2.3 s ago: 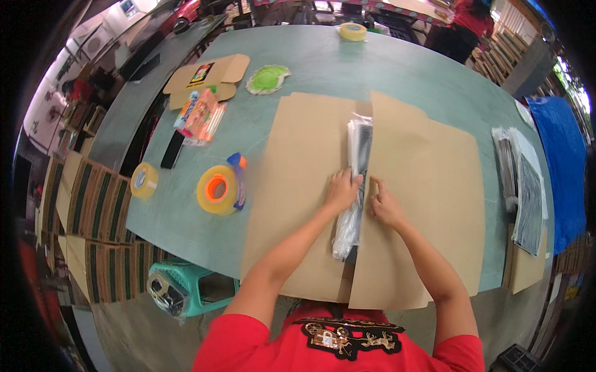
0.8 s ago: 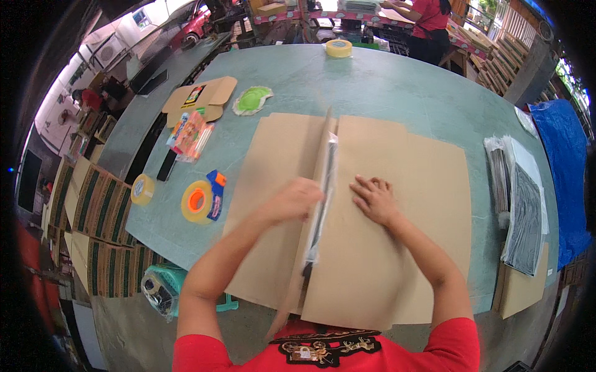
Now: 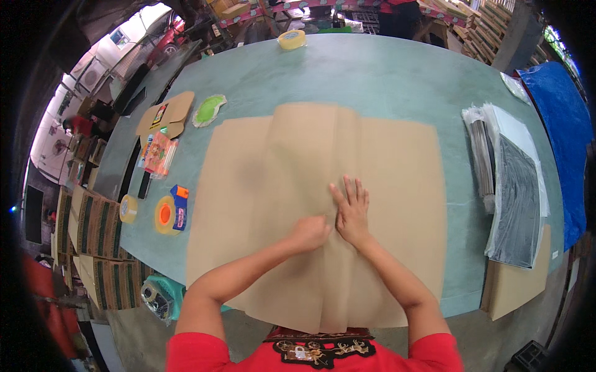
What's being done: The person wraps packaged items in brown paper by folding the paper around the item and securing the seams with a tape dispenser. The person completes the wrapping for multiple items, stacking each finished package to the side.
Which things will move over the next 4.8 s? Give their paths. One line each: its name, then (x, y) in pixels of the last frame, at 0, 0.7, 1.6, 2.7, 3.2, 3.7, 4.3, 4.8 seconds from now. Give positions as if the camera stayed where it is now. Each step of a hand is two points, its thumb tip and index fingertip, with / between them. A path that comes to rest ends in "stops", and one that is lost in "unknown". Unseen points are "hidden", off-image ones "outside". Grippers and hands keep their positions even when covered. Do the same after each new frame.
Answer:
brown paper wrapping (parcel): (312, 214) (301, 210) (306, 199) (314, 210) (309, 211) (304, 225) stops
blue and orange tape dispenser: (171, 213) (174, 207) (336, 162) (341, 194) (348, 197) (317, 347) (262, 361) (197, 257)
left hand: (324, 228)/(317, 230) (187, 199)/(178, 187) (341, 186)/(329, 164) (336, 177)/(337, 168) (338, 165)/(340, 162) (321, 348)/(311, 327) (286, 350)/(274, 348) (230, 278)/(212, 268)
right hand: (342, 210)/(332, 187) (336, 211)/(328, 207) (330, 130)/(338, 135) (340, 126)/(346, 116) (320, 144)/(322, 140) (304, 163)/(318, 132) (301, 206)/(310, 172) (330, 327)/(313, 309)

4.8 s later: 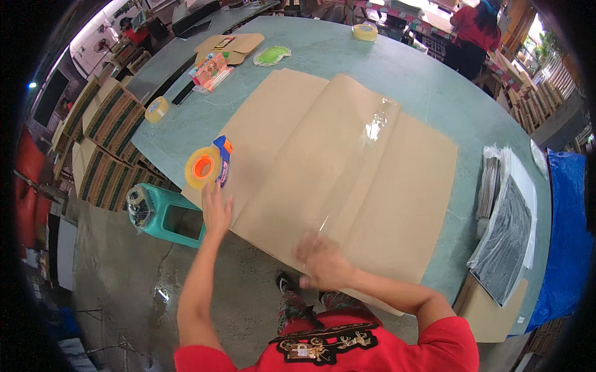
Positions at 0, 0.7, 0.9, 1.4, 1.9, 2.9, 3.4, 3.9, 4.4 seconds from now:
left hand: (227, 201)/(215, 184) (298, 250)/(302, 237) (288, 258)/(297, 246) (311, 179)/(315, 161) (260, 241)/(268, 222) (254, 262)/(256, 271) (300, 229)/(323, 213) (254, 213)/(270, 212) (279, 228)/(283, 224)
right hand: (304, 281)/(295, 257) (345, 193)/(351, 187) (319, 269)/(326, 257) (245, 229)/(258, 221) (280, 241)/(289, 232) (256, 283)/(254, 286) (325, 242)/(338, 212) (301, 227)/(294, 197) (307, 228)/(301, 198)

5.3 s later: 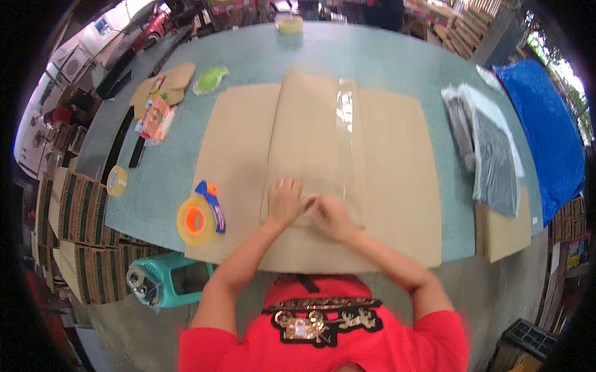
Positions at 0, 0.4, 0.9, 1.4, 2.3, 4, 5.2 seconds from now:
brown paper wrapping (parcel): (315, 153) (317, 147) (320, 142) (323, 153) (321, 154) (380, 172) (322, 184)
blue and orange tape dispenser: (200, 216) (199, 215) (321, 201) (306, 196) (275, 187) (197, 185) (197, 185)
left hand: (313, 197)/(295, 192) (217, 215)/(195, 202) (327, 208)/(341, 195) (309, 208)/(323, 189) (292, 204)/(298, 187) (350, 145)/(337, 139) (314, 237)/(312, 228)
right hand: (306, 215)/(317, 209) (305, 199)/(301, 203) (352, 188)/(328, 183) (361, 185)/(353, 192) (316, 207)/(331, 187) (400, 199)/(403, 206) (318, 257)/(320, 247)

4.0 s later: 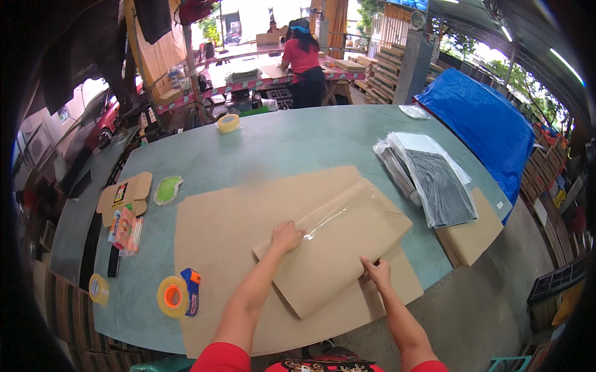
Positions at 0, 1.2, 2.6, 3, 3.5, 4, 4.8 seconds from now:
brown paper wrapping (parcel): (335, 244) (288, 270) (287, 270) (289, 269) (291, 264) (286, 258) (290, 262)
left hand: (302, 230)/(289, 227) (298, 316)/(292, 310) (299, 368)/(306, 362) (275, 266)/(270, 251) (301, 340)/(300, 324) (268, 296)/(273, 296) (305, 258)/(303, 238)
right hand: (361, 258)/(366, 262) (308, 331)/(305, 323) (296, 346)/(295, 326) (283, 335)/(285, 323) (294, 329)/(294, 319) (330, 280)/(328, 282) (300, 252)/(302, 236)

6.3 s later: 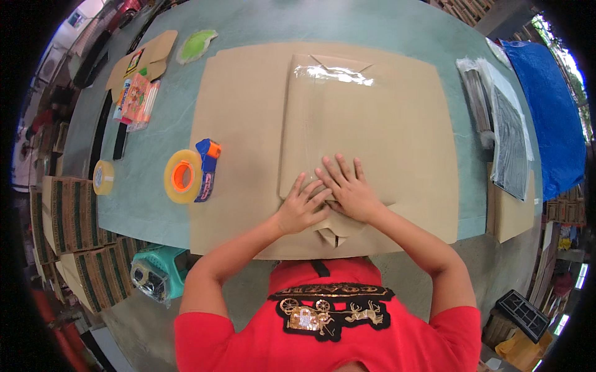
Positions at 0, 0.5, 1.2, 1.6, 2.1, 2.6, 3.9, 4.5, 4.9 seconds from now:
brown paper wrapping (parcel): (333, 139) (338, 137) (340, 131) (352, 129) (352, 129) (355, 133) (334, 128) (344, 130) (385, 183)
blue and orange tape dispenser: (191, 173) (191, 173) (191, 173) (191, 169) (347, 164) (300, 165) (234, 135) (221, 137) (221, 137)
left hand: (319, 214)/(321, 210) (306, 199)/(310, 198) (336, 158)/(310, 157) (200, 172)/(183, 149) (362, 181)/(370, 177) (323, 179)/(326, 158) (258, 152)/(261, 143) (266, 122)/(273, 118) (347, 143)/(347, 117)
right hand: (333, 202)/(319, 173) (369, 210)/(366, 186) (323, 187)/(328, 187) (347, 155)/(334, 155) (386, 170)/(370, 156) (389, 162)/(376, 165) (366, 169)/(386, 159) (394, 161)/(386, 171) (388, 177)/(370, 182)

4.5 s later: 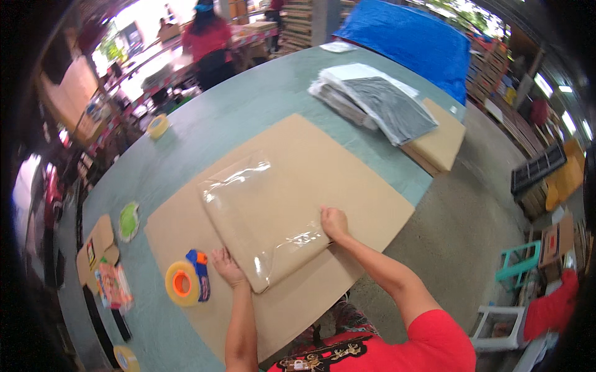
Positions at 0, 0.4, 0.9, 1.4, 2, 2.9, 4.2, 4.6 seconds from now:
brown paper wrapping (parcel): (265, 219) (312, 230) (358, 190) (451, 136) (427, 147) (427, 148) (439, 136) (439, 136)
blue and orange tape dispenser: (187, 280) (187, 280) (187, 280) (187, 280) (187, 280) (187, 280) (186, 281) (169, 320)
bundle of plastic-bagged dark panels: (380, 104) (380, 104) (380, 104) (379, 99) (365, 93) (368, 93) (324, 212) (264, 209)
left hand: (215, 251)/(218, 244) (270, 226)/(258, 209) (283, 172)/(274, 175) (376, 116)/(375, 122) (364, 108)/(360, 114) (379, 108)/(374, 115) (238, 296)/(218, 267) (190, 320)/(171, 315)
right hand: (320, 206)/(323, 217) (321, 222)/(314, 235) (377, 197)/(371, 186) (487, 154)/(478, 149) (458, 151)/(454, 156) (448, 152)/(460, 151) (349, 143)/(339, 120) (303, 176)/(313, 141)

